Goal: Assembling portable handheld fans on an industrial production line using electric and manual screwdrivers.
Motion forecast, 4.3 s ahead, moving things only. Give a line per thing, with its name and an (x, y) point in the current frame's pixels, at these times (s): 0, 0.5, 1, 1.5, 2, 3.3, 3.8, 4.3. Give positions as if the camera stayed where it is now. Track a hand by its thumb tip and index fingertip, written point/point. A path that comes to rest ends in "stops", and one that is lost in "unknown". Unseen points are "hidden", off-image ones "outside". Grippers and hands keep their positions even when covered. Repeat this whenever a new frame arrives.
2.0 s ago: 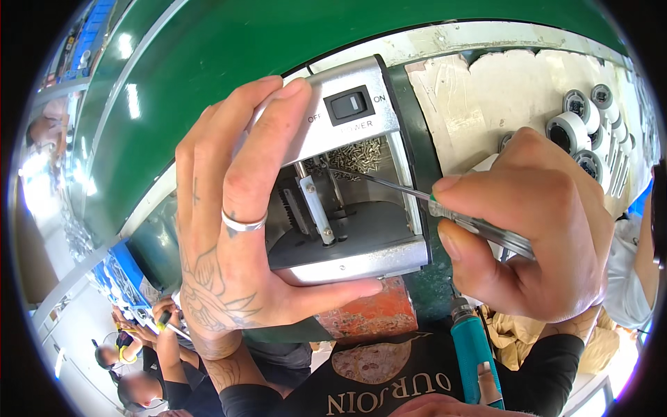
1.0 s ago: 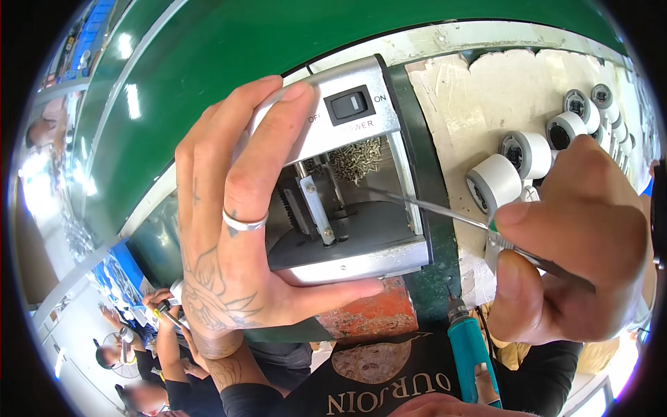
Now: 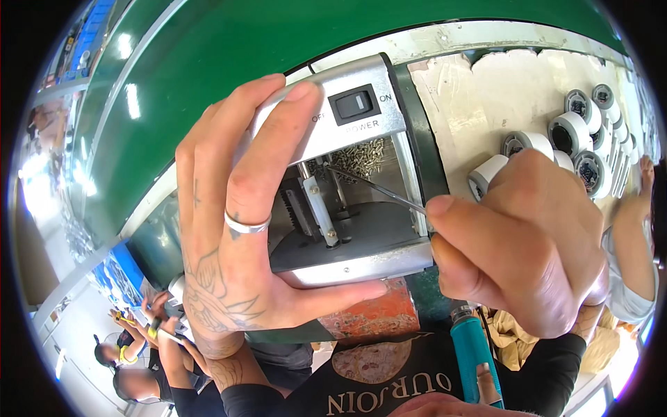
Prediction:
green-handled manual screwdriver: (417, 206) (406, 218) (423, 221) (555, 220) (557, 151) (615, 240) (561, 313) (403, 380)
pink handheld fan: hidden hidden hidden (259, 325) (259, 325) (259, 325) (265, 305) (270, 290)
small metal screw: hidden hidden hidden (367, 174) (353, 146) hidden hidden hidden
left hand: (364, 268)/(308, 87) (368, 270)/(305, 88) (376, 272)/(310, 88) (319, 215)/(281, 133) (315, 174)/(319, 155) (256, 283)/(192, 207) (332, 270)/(256, 204) (279, 271)/(260, 262)
right hand: (432, 223)/(433, 202) (433, 246)/(437, 234) (451, 244)/(456, 228) (602, 226)/(592, 173) (605, 153)/(578, 125) (626, 234)/(618, 200) (564, 308)/(575, 271) (426, 373)/(430, 372)

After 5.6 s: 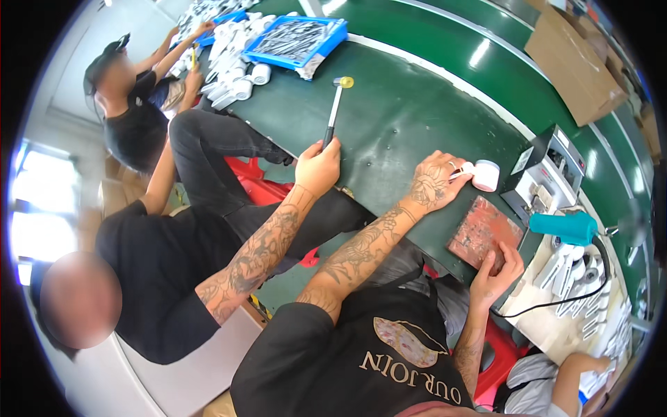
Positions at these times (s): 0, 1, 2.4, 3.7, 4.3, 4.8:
green-handled manual screwdriver: hidden (510, 244) (441, 144) stops
pink handheld fan: (477, 173) (473, 161) (465, 219) (524, 250) stops
teal electric screwdriver: (565, 226) (565, 226) (565, 226) (575, 294) (575, 297) (572, 287)
left hand: (467, 176)/(461, 164) (456, 161)/(453, 152) (443, 223)/(445, 207) (505, 254)/(511, 241) (509, 245)/(515, 230) (502, 253)/(518, 237)
right hand: (492, 253)/(503, 243) (505, 260)/(510, 254) (468, 243)/(493, 219) (584, 317)/(576, 270) (569, 294)/(563, 275) (557, 273)/(568, 260)

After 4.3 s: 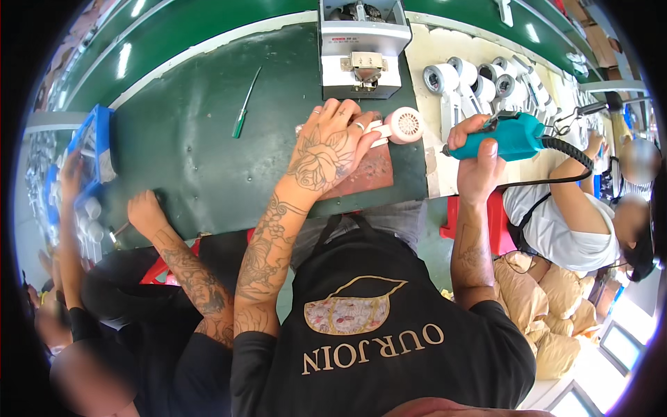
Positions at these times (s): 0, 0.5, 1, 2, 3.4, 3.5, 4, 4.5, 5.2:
pink handheld fan: (392, 128) (390, 137) (391, 148) (278, 107) (263, 112) (266, 114) (264, 115) (241, 147) (230, 134)
teal electric screwdriver: (502, 139) (492, 126) (515, 112) (464, 80) (484, 76) (488, 80) (500, 88) (509, 112) (508, 126)
left hand: (376, 138)/(373, 118) (376, 153)/(378, 125) (375, 161)/(377, 138) (273, 118)/(276, 103) (270, 128)/(268, 118) (276, 129)/(269, 117) (275, 126)/(268, 121) (263, 160)/(231, 157) (239, 159)/(235, 151)
right hand: (490, 143)/(468, 120) (456, 127)/(462, 100) (485, 112)/(494, 92) (450, 114)/(428, 82) (496, 108)/(482, 59) (495, 112)/(487, 64) (502, 123)/(502, 68) (504, 140)/(514, 88) (507, 154)/(513, 98)

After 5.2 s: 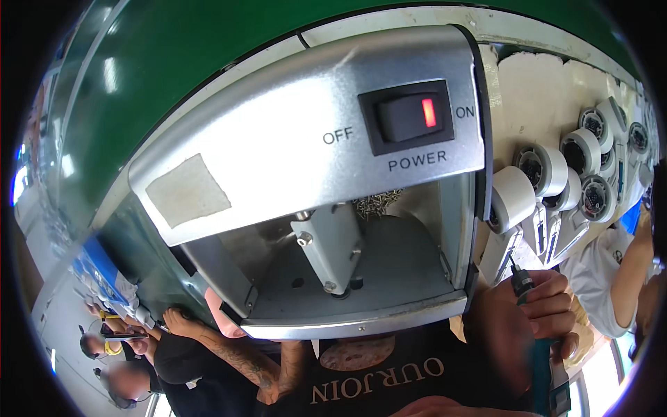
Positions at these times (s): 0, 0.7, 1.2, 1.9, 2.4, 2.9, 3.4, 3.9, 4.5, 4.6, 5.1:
green-handled manual screwdriver: hidden hidden hidden hidden hidden (164, 321) (600, 149) (585, 256) (469, 251) (479, 248) (501, 250)
pink handheld fan: (223, 315) hidden hidden hidden hidden (287, 303) stops
teal electric screwdriver: (542, 354) (532, 344) (508, 341) (518, 343) (520, 346) (456, 404) stops
left hand: (243, 319)/(234, 290) (234, 329)/(208, 290) (223, 337)/(174, 290) (428, 344)/(414, 93) (180, 274)/(173, 268) (159, 334)/(161, 323) (417, 404)/(318, 253) (343, 307)/(173, 140) (317, 280)/(150, 174) (313, 283)/(150, 176) (330, 285)/(164, 159)
right hand: (504, 400)/(564, 355) (515, 389)/(561, 357) (507, 385)/(530, 373) (517, 372)/(526, 363) (527, 382)/(538, 366) (616, 273)/(594, 226) (637, 284)/(640, 190) unknown

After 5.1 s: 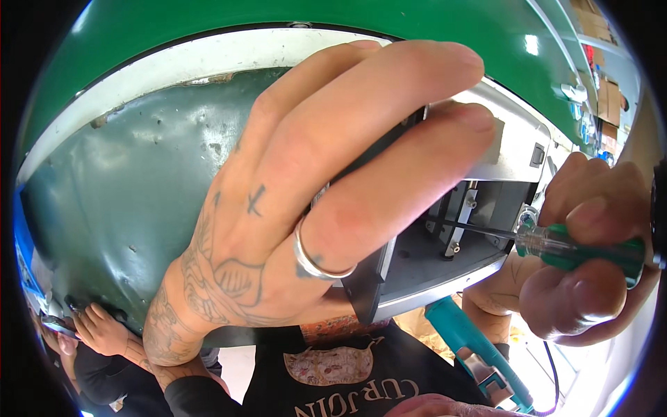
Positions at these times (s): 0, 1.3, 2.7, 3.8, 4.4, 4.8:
green-handled manual screwdriver: (516, 236) (566, 214) (568, 203) (557, 244) (560, 238) (567, 252)
small metal screw: hidden hidden hidden (275, 219) (413, 233) (429, 242)
left hand: (413, 267)/(482, 110) (410, 286)/(477, 124) (375, 274)/(385, 238) (222, 248)/(300, 217) (366, 225)/(411, 233) (388, 234)/(438, 234)

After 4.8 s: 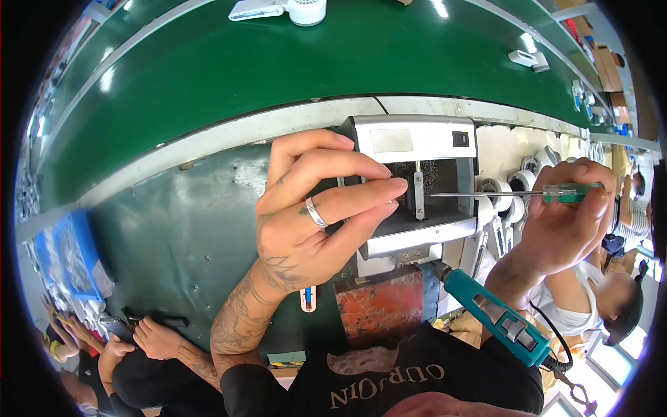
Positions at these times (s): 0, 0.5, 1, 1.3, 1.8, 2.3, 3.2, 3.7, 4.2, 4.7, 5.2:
green-handled manual screwdriver: (526, 194) (509, 180) (491, 165) (493, 173) (502, 179) (491, 184) (489, 185) (488, 185) (534, 180) (488, 189) (486, 196)
left hand: (374, 205)/(389, 189) (324, 172)/(344, 140) (338, 179)/(353, 130) (336, 183)/(354, 132) (333, 185)/(355, 135) (332, 187)/(352, 134) (333, 183)/(357, 136) (332, 178)/(357, 132) (339, 192)/(357, 133) (339, 186)/(360, 134) (345, 191)/(358, 136)
right hand: (608, 196)/(574, 164) (585, 156)/(567, 129) (468, 172)/(468, 124) (468, 179)/(474, 130) (470, 184)/(483, 132) (463, 195)/(483, 139) (460, 189)/(479, 129) (464, 185)/(490, 115) (511, 185)/(530, 115) (453, 185)/(477, 130) (448, 193)/(474, 128)

